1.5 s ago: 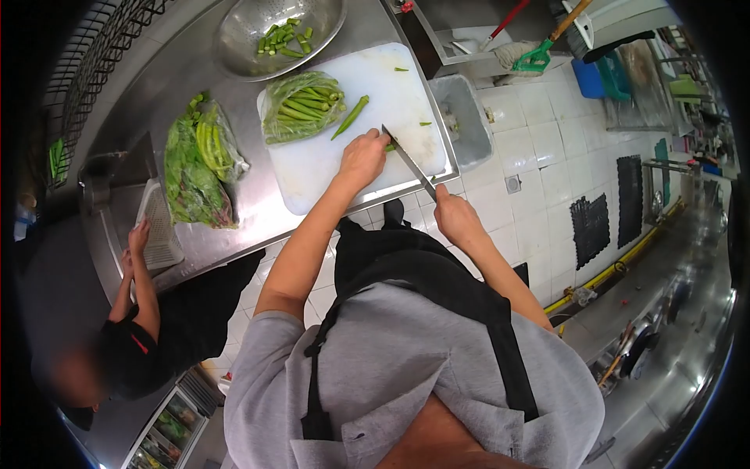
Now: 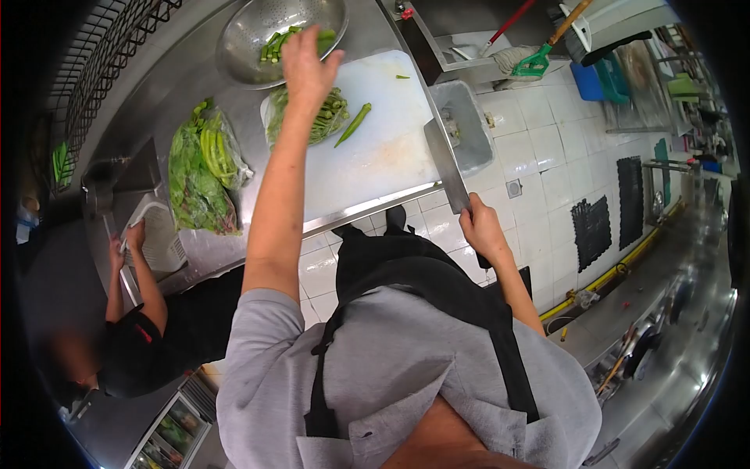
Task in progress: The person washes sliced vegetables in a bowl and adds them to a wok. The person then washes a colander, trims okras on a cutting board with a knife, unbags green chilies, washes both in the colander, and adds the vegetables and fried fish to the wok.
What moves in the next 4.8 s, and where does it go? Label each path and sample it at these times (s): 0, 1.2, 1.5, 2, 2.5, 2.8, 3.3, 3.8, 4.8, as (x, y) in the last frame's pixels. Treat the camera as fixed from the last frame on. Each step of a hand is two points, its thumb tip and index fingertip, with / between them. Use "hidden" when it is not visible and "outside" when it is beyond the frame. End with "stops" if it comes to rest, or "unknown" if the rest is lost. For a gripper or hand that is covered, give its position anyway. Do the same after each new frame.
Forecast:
large kitchen knife: (449, 172) (440, 147) (427, 151) (409, 156) (409, 165) (444, 155) (458, 159) (443, 155) (421, 160)
okra pod: (354, 124) (376, 142) (382, 146) (383, 144) (382, 142) (401, 135) hidden hidden hidden
left hand: (333, 52)/(327, 39) (372, 144)/(367, 137) (371, 158)/(367, 151) (370, 156)/(366, 150) (371, 152)/(364, 146) (398, 145)/(400, 136) (291, 64)/(291, 57) (315, 110)/(320, 103) (380, 159)/(380, 152)
right hand: (465, 211)/(469, 205) (460, 192)/(464, 185) (454, 196)/(457, 190) (439, 200)/(441, 194) (437, 207)/(439, 197) (464, 188)/(467, 184) (474, 196)/(478, 193) (463, 197)/(467, 192) (449, 204)/(452, 197)

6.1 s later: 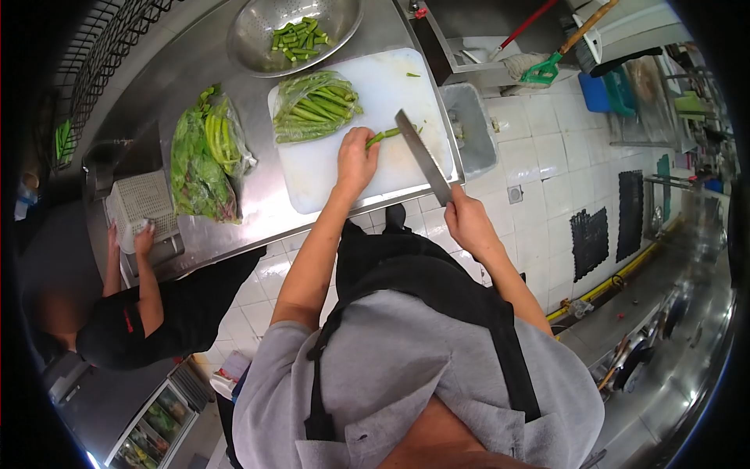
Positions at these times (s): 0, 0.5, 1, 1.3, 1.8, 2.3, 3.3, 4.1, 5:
large kitchen knife: (427, 161) (448, 163) (438, 159) (425, 155) (428, 149) (402, 165) (398, 146) (412, 141) (421, 151)
okra pod: (382, 136) (323, 37) hidden hidden hidden hidden hidden hidden hidden
okra pod: hidden hidden hidden (396, 141) (384, 143) (381, 144) hidden hidden hidden
left hand: (378, 144)/(375, 136) (323, 53)/(322, 42) (329, 102)/(335, 94) (379, 150)/(379, 148) (379, 149)/(374, 142) (366, 156)/(369, 146) (310, 93)/(318, 88) (369, 157)/(364, 153) (370, 149)/(372, 139)
right hand: (451, 207)/(454, 199) (466, 207)/(471, 204) (459, 204)/(463, 199) (449, 200)/(453, 193) (452, 196)/(455, 190) (433, 204)/(435, 198) (422, 174)/(425, 171) (441, 191)/(445, 186) (447, 197)/(450, 190)

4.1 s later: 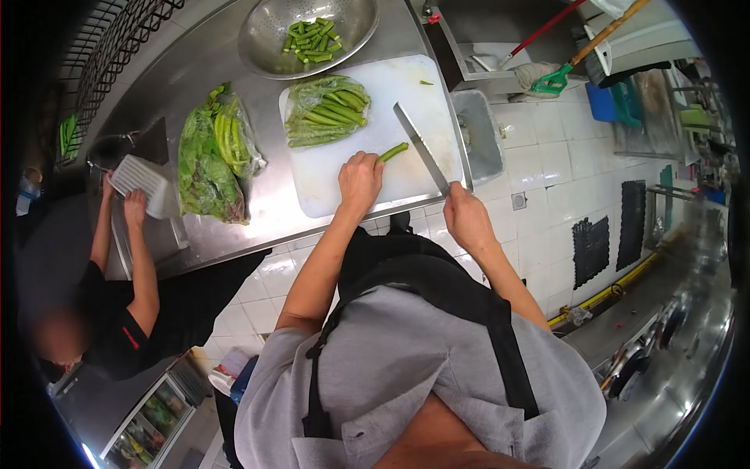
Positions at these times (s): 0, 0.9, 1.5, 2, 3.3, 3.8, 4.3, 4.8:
large kitchen knife: (424, 151) (432, 160) (408, 171) (472, 142) (446, 161) (426, 158) (424, 156) (420, 157)
okra pod: (391, 152) (397, 150) (388, 149) (408, 138) hidden hidden hidden hidden
okra pod: hidden hidden hidden hidden hidden (399, 139) (382, 147) (385, 151)
left hand: (381, 164)/(376, 160) (382, 157)/(384, 147) (378, 160)/(376, 153) (402, 145)/(409, 138) (350, 101)/(349, 98) (393, 143)/(395, 137) (371, 152)/(367, 148) (373, 159)/(369, 153)
right hand: (451, 202)/(455, 198) (456, 207)/(459, 200) (441, 212)/(443, 207) (472, 178)/(474, 178) (460, 200)/(457, 191) (453, 194)/(457, 190) (447, 203)/(451, 197) (446, 198)/(448, 190)

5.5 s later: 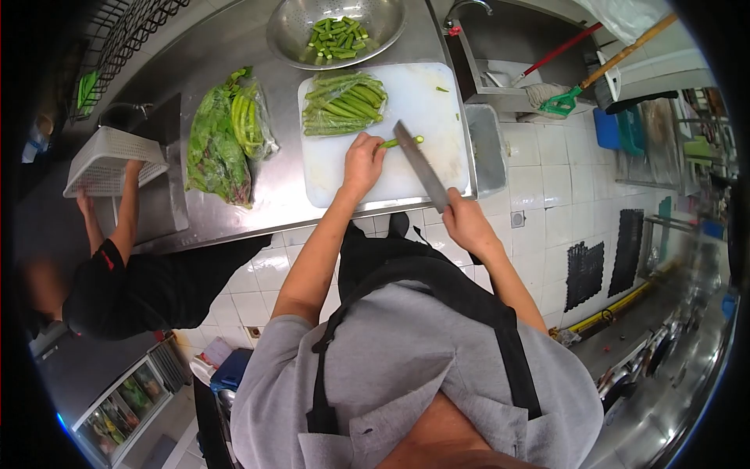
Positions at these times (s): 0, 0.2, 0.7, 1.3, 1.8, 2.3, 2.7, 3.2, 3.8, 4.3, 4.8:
large kitchen knife: (423, 169) (458, 159) (478, 130) (437, 116) (429, 115) stops
plastic bag of okra: (343, 103) (343, 103) (343, 103) (343, 103) (341, 104) (338, 111) (328, 115) (148, 18) (136, 20) hidden hidden
plastic bag of green chilies: (251, 122) (251, 122) (251, 122) (251, 122) (251, 122) (251, 122) (251, 122) (251, 122) (251, 122) (255, 117) (332, 120)
okra pod: (397, 142) (418, 140) hidden hidden hidden hidden hidden hidden hidden hidden hidden
left hand: (383, 151)/(380, 145) (411, 149)/(415, 141) (374, 135)/(376, 126) (322, 110)/(323, 106) (309, 170)/(316, 158) (314, 132)/(320, 124) (298, 125)/(296, 115) (229, 188)/(230, 184) (215, 162)/(190, 150) (205, 164)/(189, 152) (331, 134)/(319, 130)
right hand: (450, 209)/(452, 204) (471, 200)/(476, 197) (483, 155)/(488, 156) (449, 163)/(454, 140) (361, 86)/(360, 70) (347, 103)/(350, 101) (333, 129)/(337, 128) unknown

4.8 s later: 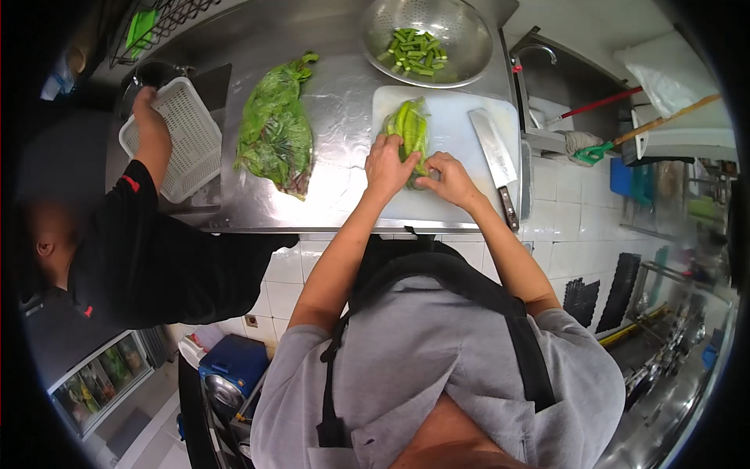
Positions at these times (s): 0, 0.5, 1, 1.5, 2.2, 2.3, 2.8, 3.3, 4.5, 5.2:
plastic bag of green chilies: (408, 135) (425, 139) (424, 150) (421, 151) (431, 152) (427, 151) (421, 154) (427, 153) (427, 151) (439, 154)
left hand: (412, 150)/(398, 143) (406, 147)/(404, 140) (410, 169)/(408, 163) (403, 159)/(404, 155) (418, 164)/(415, 153) (420, 162)/(416, 157) (425, 167)/(417, 158) (429, 172)/(424, 162) (397, 155)/(391, 138) (427, 139)/(407, 106)
right hand: (423, 176)/(427, 166) (449, 138)/(440, 120) (434, 173)/(430, 167) (416, 146)/(418, 143) (459, 151)/(457, 143) (455, 148)/(451, 144) (450, 157)/(445, 154) (446, 149)/(439, 133) (435, 138)/(419, 133) (464, 98)/(466, 90)

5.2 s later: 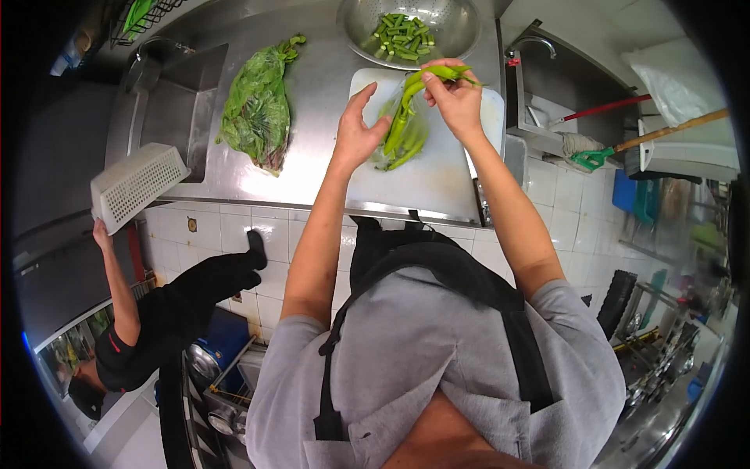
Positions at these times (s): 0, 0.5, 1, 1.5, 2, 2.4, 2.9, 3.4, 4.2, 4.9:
handful of green chilies: (431, 77) (445, 76) (400, 143) (393, 162) (389, 185) (393, 188) (427, 182) (429, 179) (380, 115) (371, 86)
left hand: (389, 118)/(372, 85) (387, 132)/(375, 103) (405, 142)/(411, 126) (399, 150)/(404, 141) (400, 179)/(407, 170) (409, 183)/(415, 174) (439, 187)/(445, 183) (442, 188)/(447, 182) (387, 129)/(381, 111) (388, 94)/(383, 91)
right hand: (425, 76)/(430, 68) (457, 70)/(455, 68) (412, 127)/(412, 133) (429, 154)/(425, 143) (420, 173)/(409, 166) (429, 169)/(428, 166) (443, 175)/(447, 173) (487, 166)/(484, 154) (527, 175)/(526, 163) (416, 104)/(414, 101)

